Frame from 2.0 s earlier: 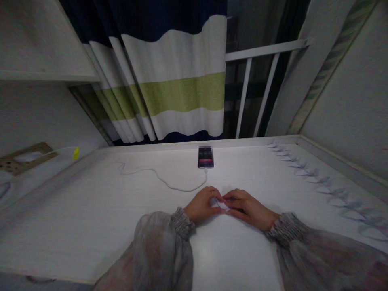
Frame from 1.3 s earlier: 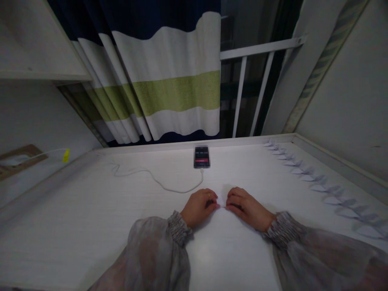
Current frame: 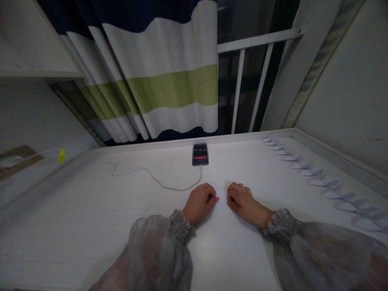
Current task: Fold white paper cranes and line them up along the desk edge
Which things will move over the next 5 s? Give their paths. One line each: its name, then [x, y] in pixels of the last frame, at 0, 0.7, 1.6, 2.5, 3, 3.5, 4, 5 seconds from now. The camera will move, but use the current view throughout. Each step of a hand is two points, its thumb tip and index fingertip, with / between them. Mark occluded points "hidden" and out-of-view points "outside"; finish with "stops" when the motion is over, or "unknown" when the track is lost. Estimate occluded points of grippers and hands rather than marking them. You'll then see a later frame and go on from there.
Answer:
right hand: [230, 200]/[229, 203] [231, 200]/[230, 203] [234, 201]/[232, 204] [232, 208]/[224, 209] [237, 207]/[233, 212] [236, 212]/[223, 206] [235, 211]/[225, 207] [234, 215]/[222, 214]

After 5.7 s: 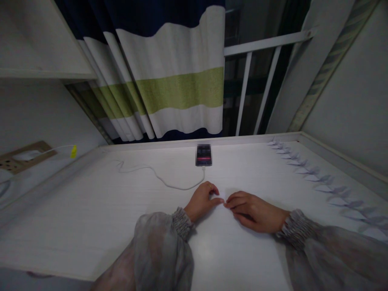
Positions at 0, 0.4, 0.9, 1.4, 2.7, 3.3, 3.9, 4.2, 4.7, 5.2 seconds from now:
white folded origami paper: [222, 197] [223, 198] [224, 199] [226, 198] [225, 206] stops
left hand: [223, 200]/[220, 195] [218, 201]/[219, 195] [219, 200]/[221, 201] [222, 198]/[223, 199] [221, 210]/[229, 205] [220, 213]/[230, 207] [220, 212]/[227, 207] [224, 210]/[225, 209] [224, 212]/[224, 207] [225, 216]/[224, 206]
right hand: [237, 215]/[231, 220] [238, 214]/[235, 223] [240, 217]/[240, 227] [238, 239]/[223, 229] [232, 209]/[229, 209] [227, 202]/[228, 207] [224, 200]/[225, 202] stops

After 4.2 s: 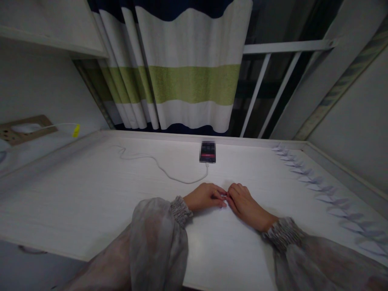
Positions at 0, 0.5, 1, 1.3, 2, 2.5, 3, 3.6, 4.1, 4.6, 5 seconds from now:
right hand: [227, 197]/[226, 199] [227, 197]/[226, 198] [227, 197]/[227, 199] [228, 197]/[227, 199] [231, 199]/[231, 203] [231, 198]/[231, 201] [231, 198]/[231, 200] [233, 197]/[231, 199] [232, 198]/[230, 199] [232, 197]/[230, 199] [235, 199]/[232, 199]

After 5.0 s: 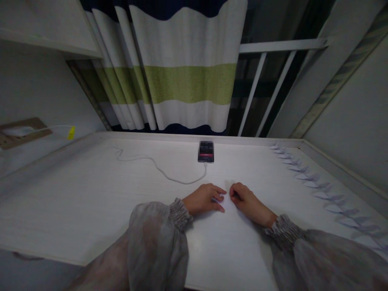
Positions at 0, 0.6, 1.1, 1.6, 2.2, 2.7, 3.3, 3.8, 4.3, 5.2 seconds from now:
white folded origami paper: [226, 201] [224, 201] [226, 201] [226, 199] [225, 198] [224, 197] [224, 198] [222, 194] [224, 198] [225, 204]
left hand: [226, 214]/[225, 203] [224, 210]/[225, 204] [224, 210]/[225, 204] [228, 209]/[230, 195] [229, 214]/[230, 185] [233, 216]/[228, 188] [232, 219]/[227, 184] [232, 213]/[226, 185] [229, 206]/[228, 187] [220, 202]/[224, 188]
right hand: [234, 198]/[231, 198] [232, 215]/[221, 208] [237, 204]/[229, 203] [235, 205]/[230, 205] [233, 204]/[230, 205] [227, 198]/[224, 191] [226, 199]/[227, 190] [227, 201]/[224, 190] [227, 202]/[224, 193] [229, 200]/[228, 201]

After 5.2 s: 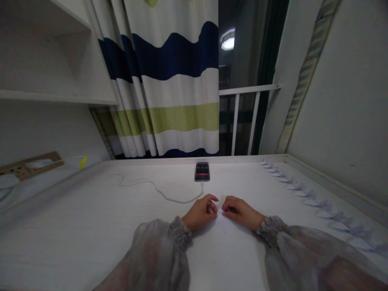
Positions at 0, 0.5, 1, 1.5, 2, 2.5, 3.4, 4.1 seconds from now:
white folded origami paper: [221, 218] [222, 216] [223, 219] [223, 222] [225, 223] [225, 224] [221, 227] [220, 229]
left hand: [216, 216]/[218, 202] [220, 217]/[220, 210] [219, 217]/[218, 214] [217, 217]/[224, 219] [216, 222]/[224, 223] [219, 225]/[220, 225] [220, 224]/[215, 224] [217, 223]/[215, 224]
right hand: [224, 214]/[224, 215] [223, 212]/[225, 215] [225, 214]/[225, 215] [227, 215]/[224, 221] [233, 222]/[228, 224] [230, 226]/[224, 223] [221, 227]/[221, 222] [222, 229]/[221, 220]

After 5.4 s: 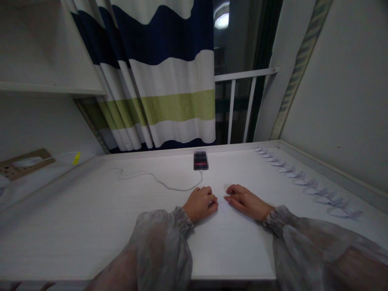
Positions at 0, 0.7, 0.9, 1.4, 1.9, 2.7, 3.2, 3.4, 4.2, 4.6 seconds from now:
white folded origami paper: [222, 205] [221, 202] [221, 201] [223, 201] [224, 202] [226, 199] [218, 184] stops
left hand: [217, 205]/[217, 204] [220, 205]/[216, 205] [221, 203]/[216, 204] [221, 204]/[219, 200] [222, 198]/[218, 198] [224, 188]/[219, 196] [213, 180]/[211, 180] [221, 187]/[213, 179] [218, 181]/[213, 187] [218, 183]/[212, 183]
right hand: [228, 200]/[226, 204] [222, 208]/[220, 200] [221, 204]/[221, 200] [224, 198]/[223, 201] [223, 193]/[222, 196] [223, 186]/[227, 186] [222, 186]/[222, 182] [226, 181]/[226, 179] [225, 185]/[223, 179] [226, 182]/[225, 184]

